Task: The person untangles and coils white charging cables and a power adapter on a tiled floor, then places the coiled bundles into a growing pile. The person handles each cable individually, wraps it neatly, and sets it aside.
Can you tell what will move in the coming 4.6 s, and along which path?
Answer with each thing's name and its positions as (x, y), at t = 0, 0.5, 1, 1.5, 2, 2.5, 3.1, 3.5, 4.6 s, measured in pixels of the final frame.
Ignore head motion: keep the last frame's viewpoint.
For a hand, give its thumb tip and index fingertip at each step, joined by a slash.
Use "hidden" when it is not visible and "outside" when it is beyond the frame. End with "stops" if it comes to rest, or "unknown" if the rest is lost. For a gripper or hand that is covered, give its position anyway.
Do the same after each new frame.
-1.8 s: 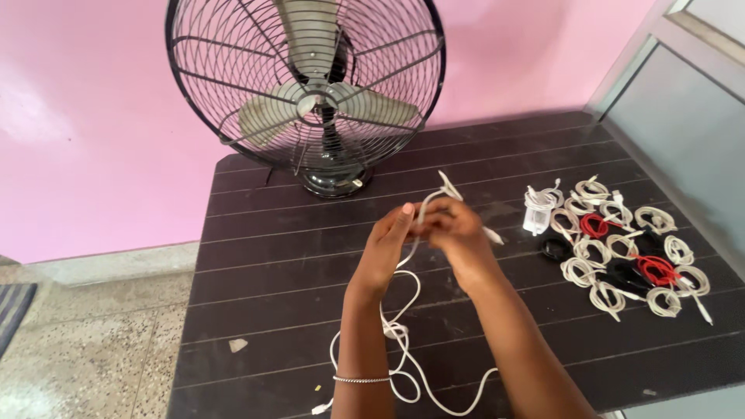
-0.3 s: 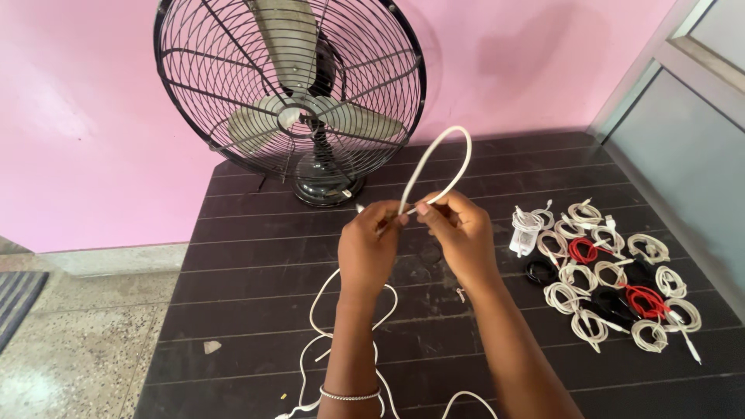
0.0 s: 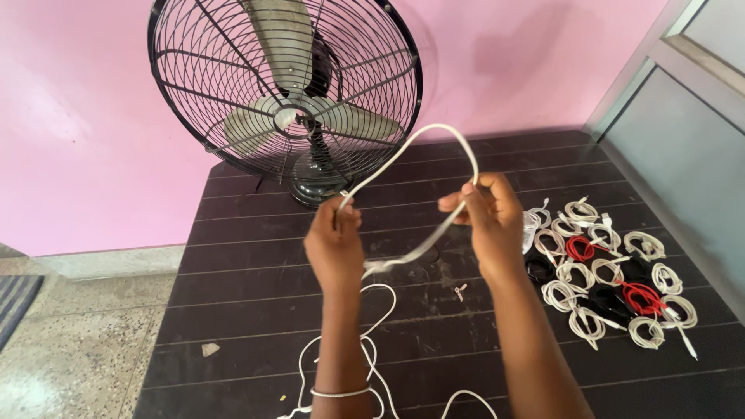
white USB charging cable: (431, 239) (390, 225) (406, 252) (383, 230) (409, 241) (405, 240) (402, 230) (396, 227) (399, 206)
left hand: (346, 204)/(349, 198) (358, 199)/(381, 192) (407, 223)/(411, 225) (364, 227)/(361, 230) (395, 214)/(376, 203) (416, 239)/(411, 234) (398, 228)/(389, 233) (390, 225)/(386, 227) (390, 206)/(391, 224)
right hand: (467, 187)/(461, 190) (401, 236)/(398, 232) (442, 199)/(413, 203) (453, 207)/(444, 204) (423, 221)/(414, 220) (420, 221)/(412, 224) (479, 205)/(472, 206) (461, 204)/(454, 202) (429, 206)/(434, 207)

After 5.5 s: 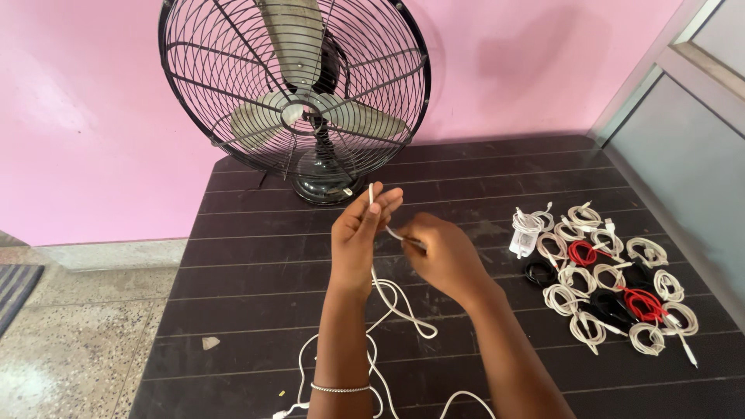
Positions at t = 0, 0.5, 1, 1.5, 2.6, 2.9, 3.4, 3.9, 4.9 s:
white USB charging cable: (382, 239) (403, 242) (424, 245) (412, 233) (414, 238) (413, 242) (425, 242) (408, 243) (402, 248)
left hand: (373, 203)/(377, 184) (407, 218)/(421, 237) (418, 235)/(438, 244) (398, 212)/(413, 228) (398, 208)/(409, 226) (401, 207)/(412, 228) (412, 212)/(418, 239) (397, 203)/(415, 214) (368, 200)/(388, 200)
right hand: (406, 247)/(401, 237) (407, 237)/(412, 234) (430, 224)/(439, 217) (422, 221)/(411, 203) (422, 219)/(419, 206) (414, 222)/(411, 209) (432, 210)/(432, 204) (426, 208)/(436, 183) (422, 247)/(440, 258)

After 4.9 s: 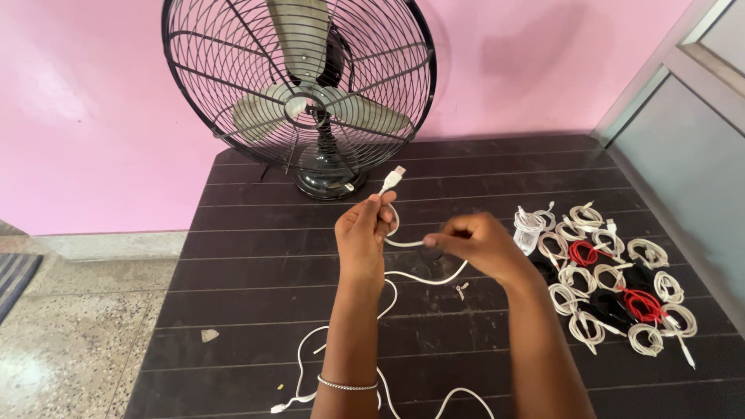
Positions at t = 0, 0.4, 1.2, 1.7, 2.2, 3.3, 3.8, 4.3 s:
white USB charging cable: (407, 244) (434, 239) (451, 228) (396, 211) (390, 226) (431, 237) (397, 207) (364, 213)
left hand: (374, 195)/(394, 196) (406, 206)/(427, 212) (433, 228)/(441, 246) (373, 198)/(397, 190) (368, 193)/(386, 182) (416, 232)/(431, 242) (389, 201)/(409, 209) (357, 195)/(364, 184)
right hand: (427, 244)/(445, 255) (466, 210)/(475, 209) (451, 204)/(458, 204) (406, 224)/(403, 212) (410, 244)/(411, 251) (449, 207)/(453, 208) (412, 216)/(409, 207) (376, 242)/(385, 239)

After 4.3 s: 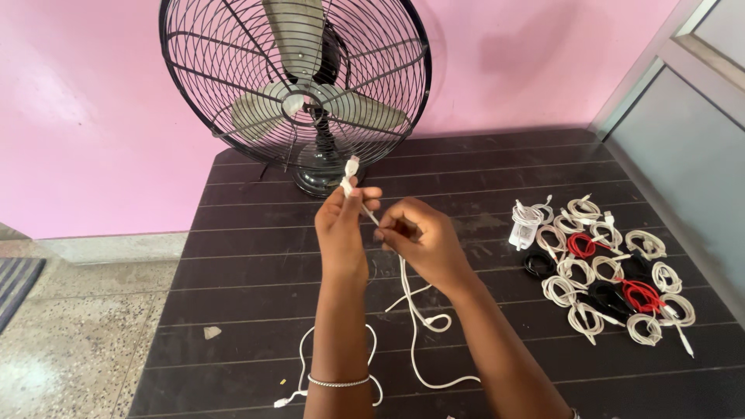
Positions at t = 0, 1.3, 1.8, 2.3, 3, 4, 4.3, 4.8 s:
white USB charging cable: (363, 206) (420, 222) (418, 219) (370, 195) (360, 210) (436, 230) (435, 228) (420, 217)
left hand: (356, 189)/(363, 178) (409, 219)/(417, 237) (404, 224)/(414, 241) (376, 195)/(387, 201) (336, 192)/(357, 187) (426, 211)/(440, 228) (421, 207)/(436, 224) (407, 201)/(421, 216)
right hand: (375, 234)/(384, 231) (439, 206)/(436, 202) (422, 206)/(421, 199) (386, 221)/(388, 204) (420, 223)/(424, 230) (461, 190)/(484, 169) (448, 186)/(468, 180) (417, 209)/(443, 170)

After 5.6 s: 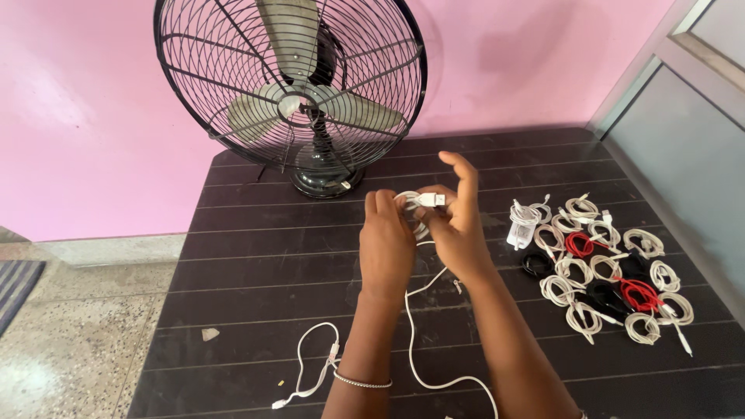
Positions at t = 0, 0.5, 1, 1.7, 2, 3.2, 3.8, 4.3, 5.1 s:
white USB charging cable: (413, 212) (414, 211) (408, 213) (415, 224) (426, 233) (417, 223) (426, 218) (422, 214) (443, 203)
left hand: (401, 199)/(396, 205) (397, 193)/(404, 204) (393, 197)/(398, 208) (401, 203)/(405, 220) (420, 213)/(417, 229) (405, 200)/(403, 217) (424, 202)/(417, 208) (425, 203)/(414, 204) (440, 216)/(439, 195)
right hand: (419, 208)/(443, 157) (421, 208)/(438, 161) (402, 211)/(404, 199) (414, 203)/(427, 201) (428, 196)/(438, 206) (410, 223)/(412, 205) (431, 211)/(439, 191) (433, 205)/(439, 185) (454, 193)/(463, 183)

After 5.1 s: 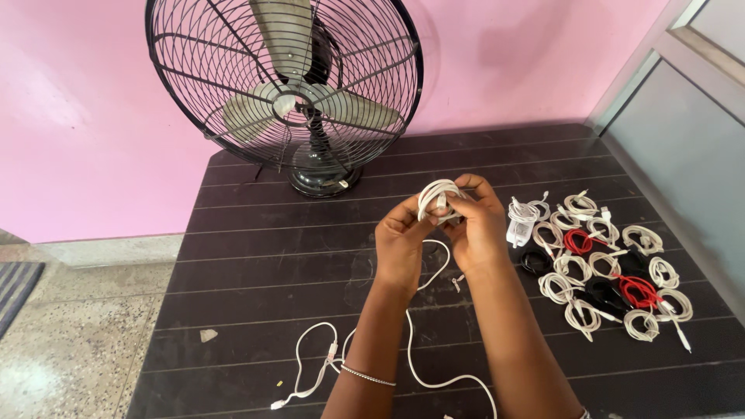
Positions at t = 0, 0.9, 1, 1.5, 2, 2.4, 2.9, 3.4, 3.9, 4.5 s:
white USB charging cable: (440, 203) (429, 216) (424, 215) (411, 218) (410, 225) (408, 227) (410, 227) (417, 228) (412, 220) (419, 225)
left hand: (437, 216)/(436, 194) (416, 204)/(429, 193) (413, 205)/(426, 193) (400, 204)/(415, 192) (396, 205)/(408, 189) (391, 204)/(408, 190) (402, 206)/(414, 196) (415, 211)/(425, 198) (419, 206)/(421, 204) (402, 199)/(419, 197)
right hand: (451, 192)/(460, 182) (444, 204)/(445, 185) (435, 205)/(438, 187) (414, 213)/(408, 189) (408, 223)/(407, 203) (408, 220)/(412, 207) (416, 207)/(428, 199) (436, 197)/(449, 198) (431, 196)/(444, 195) (417, 208)/(429, 204)

